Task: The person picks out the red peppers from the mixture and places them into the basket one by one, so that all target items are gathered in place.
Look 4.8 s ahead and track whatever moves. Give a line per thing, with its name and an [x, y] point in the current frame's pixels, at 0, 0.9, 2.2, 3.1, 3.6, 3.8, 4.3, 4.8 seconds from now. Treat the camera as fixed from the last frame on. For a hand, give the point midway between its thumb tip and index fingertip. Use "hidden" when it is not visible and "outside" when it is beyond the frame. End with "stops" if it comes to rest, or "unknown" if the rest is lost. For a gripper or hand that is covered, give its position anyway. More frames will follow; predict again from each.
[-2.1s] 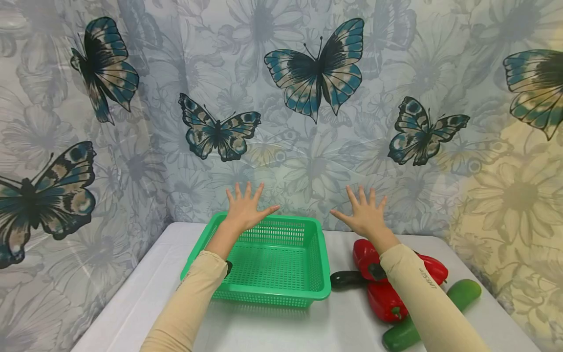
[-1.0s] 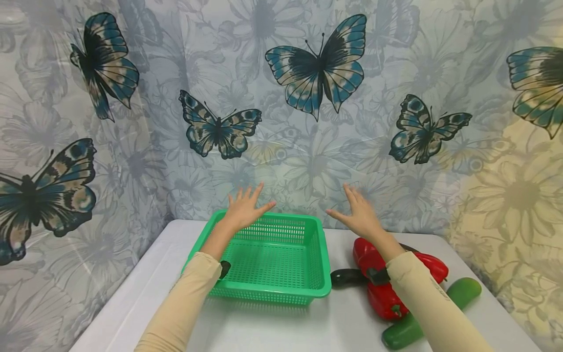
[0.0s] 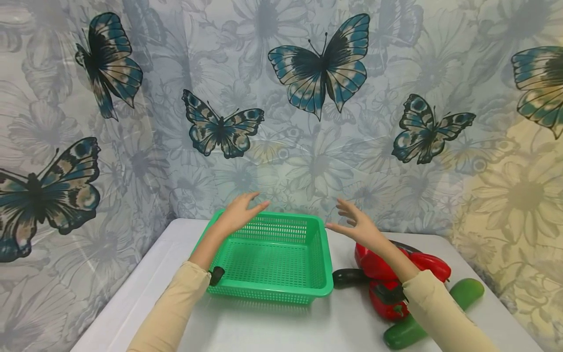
left hand: [272, 197] [250, 206] [217, 221] [205, 233] [204, 237] stops
right hand: [341, 211] [352, 226] [389, 234] [408, 247] [402, 251] [402, 252] [399, 256] [395, 257]

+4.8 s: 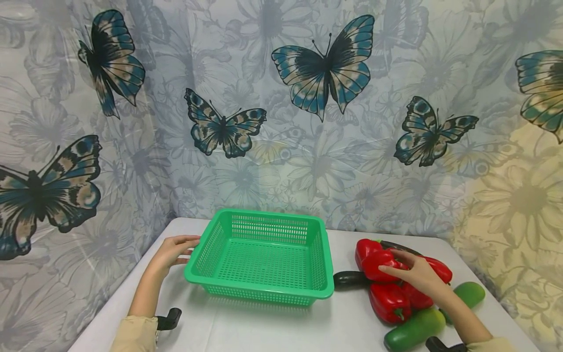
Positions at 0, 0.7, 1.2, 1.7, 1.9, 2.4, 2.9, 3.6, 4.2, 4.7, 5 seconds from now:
red bell pepper: [384, 266] [384, 266] [383, 266] [383, 266] [383, 263] [380, 257] [368, 249] [349, 237] [333, 233] [321, 231] [315, 230]
right hand: [397, 260] [393, 262] [392, 263] [392, 261] [393, 259] [391, 255] [381, 245] [360, 234] [343, 228] [332, 227] [327, 226]

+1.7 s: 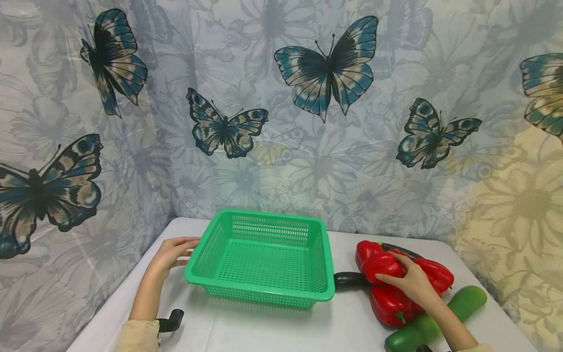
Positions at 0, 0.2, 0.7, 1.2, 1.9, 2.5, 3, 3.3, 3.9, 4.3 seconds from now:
red bell pepper: [384, 269] [385, 266] [382, 260] [369, 251] [350, 239] [334, 235] [322, 233] [316, 231] [308, 233] [304, 235]
right hand: [394, 264] [395, 261] [393, 257] [383, 248] [362, 236] [345, 230] [333, 228] [328, 227] [318, 228] [312, 231]

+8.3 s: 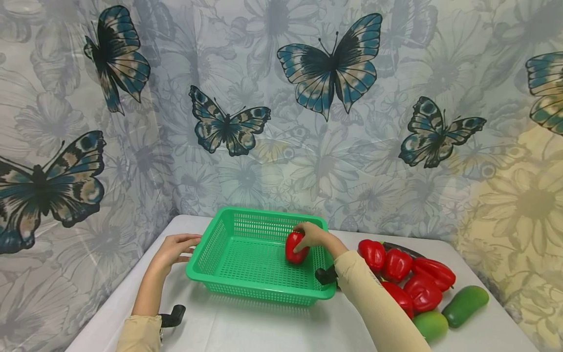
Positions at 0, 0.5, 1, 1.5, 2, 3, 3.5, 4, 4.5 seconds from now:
right hand: [301, 241] [303, 236] [301, 232] [311, 228] [329, 226] [384, 232] [420, 240] [448, 251] [456, 262]

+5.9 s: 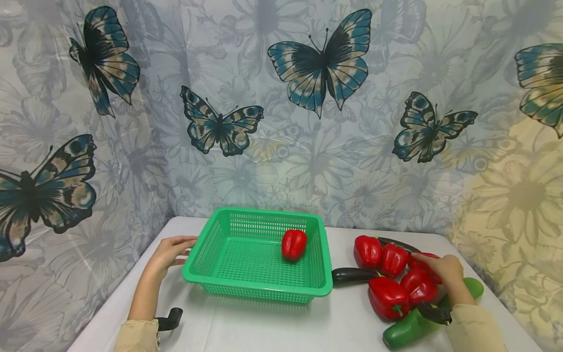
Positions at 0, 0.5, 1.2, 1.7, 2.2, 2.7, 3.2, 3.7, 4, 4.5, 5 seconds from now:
red bell pepper: [428, 267] [428, 266] [431, 255] [419, 245] [399, 234] [377, 226] [356, 227] [336, 228] [323, 231] [307, 242] [302, 249]
right hand: [437, 262] [437, 262] [445, 248] [431, 237] [414, 225] [388, 219] [364, 219] [341, 220] [328, 225] [312, 235] [305, 243]

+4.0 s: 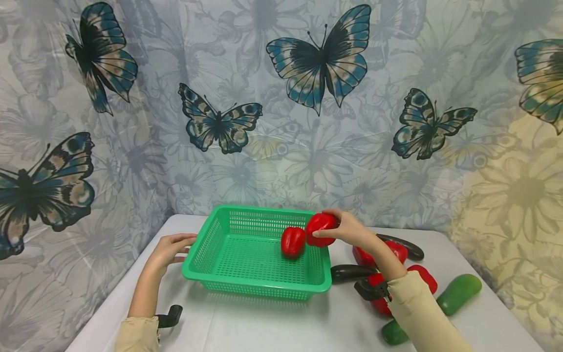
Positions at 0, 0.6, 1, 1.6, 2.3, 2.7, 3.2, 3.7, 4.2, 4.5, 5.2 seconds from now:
red bell pepper: [322, 229] [307, 240] [301, 246] [296, 251] [291, 257] [291, 262] [292, 264] [294, 267] stops
right hand: [327, 222] [311, 232] [304, 241] [298, 245] [293, 253] [293, 260] [294, 260] [296, 263] [295, 264] [293, 265] [297, 269]

